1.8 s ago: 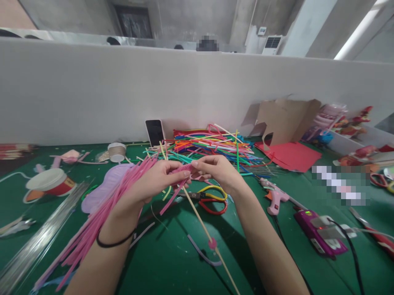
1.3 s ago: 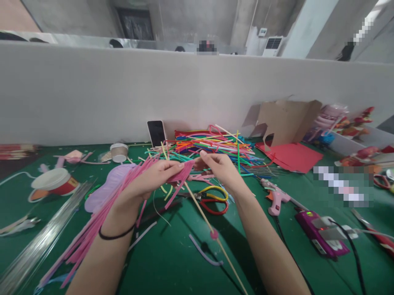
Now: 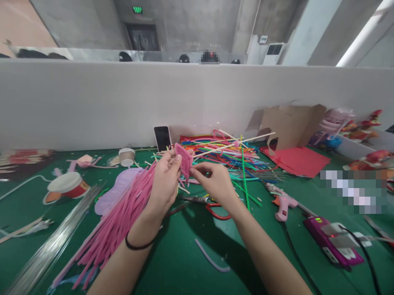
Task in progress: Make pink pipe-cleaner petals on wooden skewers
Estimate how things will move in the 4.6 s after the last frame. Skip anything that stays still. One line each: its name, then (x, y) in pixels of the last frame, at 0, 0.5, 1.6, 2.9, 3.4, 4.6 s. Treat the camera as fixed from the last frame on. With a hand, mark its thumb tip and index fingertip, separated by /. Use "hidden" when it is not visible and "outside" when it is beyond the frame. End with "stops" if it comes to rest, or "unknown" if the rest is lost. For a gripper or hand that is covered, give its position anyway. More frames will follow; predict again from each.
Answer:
wooden skewer with pink pipe-cleaner petal: (183, 160) (191, 158) (189, 164) (186, 162) (188, 162) (183, 168)
left hand: (186, 155)/(186, 152) (198, 165)/(196, 160) (197, 165)/(195, 163) (189, 157)/(187, 156) (192, 157)/(190, 156) (191, 171)/(187, 177)
right hand: (191, 170)/(188, 174) (197, 167)/(193, 166) (200, 168)/(194, 164) (201, 161)/(198, 162) (200, 163)/(200, 166) (215, 155)/(210, 149)

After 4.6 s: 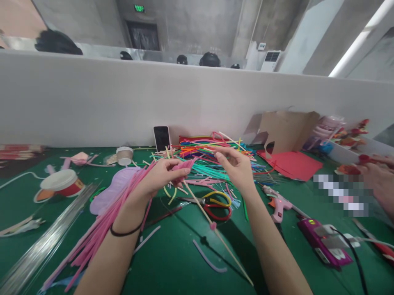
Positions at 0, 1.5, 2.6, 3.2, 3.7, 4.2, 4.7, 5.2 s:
wooden skewer with pink pipe-cleaner petal: (183, 168) (195, 176) (193, 167) (194, 170) (195, 168) (197, 166) (200, 165) (198, 173)
left hand: (192, 171)/(187, 177) (199, 179)/(198, 179) (192, 170)/(189, 167) (191, 167)/(190, 168) (195, 172)/(191, 169) (186, 171)/(185, 166) (175, 154)/(179, 163) (196, 169)/(194, 175)
right hand: (215, 156)/(211, 150) (205, 169)/(203, 173) (205, 164)/(206, 170) (202, 171)/(197, 168) (201, 172)/(198, 167) (205, 170)/(202, 164) (209, 168)/(206, 166) (199, 170)/(199, 176)

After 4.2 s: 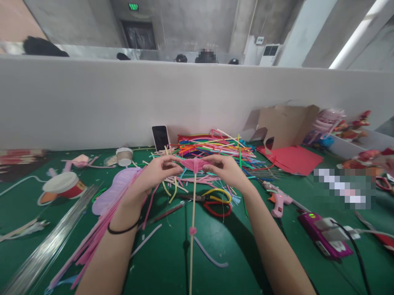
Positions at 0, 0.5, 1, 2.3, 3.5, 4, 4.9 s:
wooden skewer with pink pipe-cleaner petal: (195, 165) (198, 163) (196, 172) (195, 173) (193, 172) (194, 172) (198, 174)
left hand: (185, 170)/(184, 164) (173, 153)/(177, 162) (194, 168)/(193, 173) (193, 174)/(193, 177) (188, 165)/(187, 169) stops
right hand: (204, 168)/(200, 163) (208, 166)/(204, 164) (197, 168)/(197, 174) (194, 169)/(195, 175) (193, 168)/(195, 176) (194, 169)/(197, 174) (196, 167)/(196, 171)

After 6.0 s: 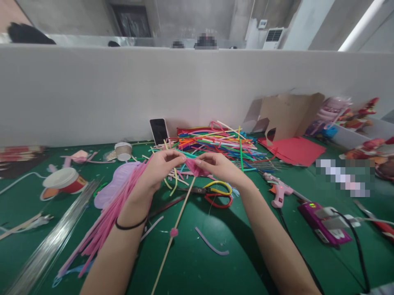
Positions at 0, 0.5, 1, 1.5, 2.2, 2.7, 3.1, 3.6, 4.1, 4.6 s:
wooden skewer with pink pipe-cleaner petal: (195, 167) (189, 159) (185, 168) (187, 170) (188, 167) (188, 169) (189, 164) (191, 171) (188, 171) (188, 169)
left hand: (187, 158)/(186, 160) (180, 153)/(180, 155) (190, 173)/(188, 173) (191, 178)/(187, 177) (190, 173)/(190, 171) (187, 164)/(186, 172) (188, 164)/(189, 167) (196, 167)/(191, 173) (195, 165)/(191, 171) (193, 163)/(191, 169)
right hand: (195, 161)/(194, 165) (206, 162)/(202, 159) (196, 162)/(197, 169) (197, 163)/(198, 170) (197, 159)/(199, 167) (198, 159)/(200, 167) (200, 154)/(198, 163) (196, 161)/(196, 167) (194, 162)/(194, 168) (195, 157)/(196, 168)

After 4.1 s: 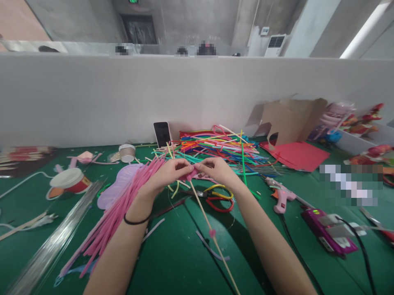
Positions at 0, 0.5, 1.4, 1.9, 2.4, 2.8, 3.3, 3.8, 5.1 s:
wooden skewer with pink pipe-cleaner petal: (190, 174) (190, 171) (185, 174) (181, 168) (187, 164) (195, 177) (193, 199) stops
left hand: (196, 168)/(193, 174) (195, 165)/(193, 172) (196, 168)/(192, 173) (188, 162)/(189, 164) (186, 163)/(189, 164) (176, 177)/(180, 174) (158, 194)/(158, 191) (158, 197)/(156, 199) (184, 207)/(185, 203)
right hand: (195, 165)/(196, 171) (197, 160)/(197, 170) (194, 162)/(197, 172) (205, 150)/(199, 164) (198, 163)/(196, 168) (212, 171)/(210, 173) (215, 188)/(215, 195) (214, 192)/(213, 194) (232, 177)/(226, 180)

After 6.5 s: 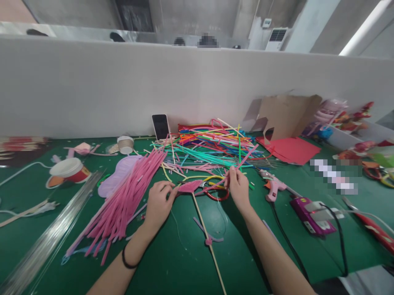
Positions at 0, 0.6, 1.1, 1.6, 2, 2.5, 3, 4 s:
long pink pipe cleaner: (233, 172) (224, 176) (217, 182) (204, 184) (200, 186) (199, 188) (199, 188) (187, 180)
left hand: (177, 188)/(175, 194) (188, 201)/(188, 198) (183, 195)/(183, 197) (178, 191)/(179, 191) (173, 187)/(172, 189) (181, 192)/(177, 186) (179, 190)/(180, 189) (187, 192)/(189, 192)
right hand: (232, 166)/(226, 177) (221, 172)/(218, 181) (213, 178)/(213, 186) (204, 190)/(200, 191) (199, 193)/(195, 196) (198, 191)/(195, 194) (197, 191)/(195, 189) (194, 195)/(191, 194)

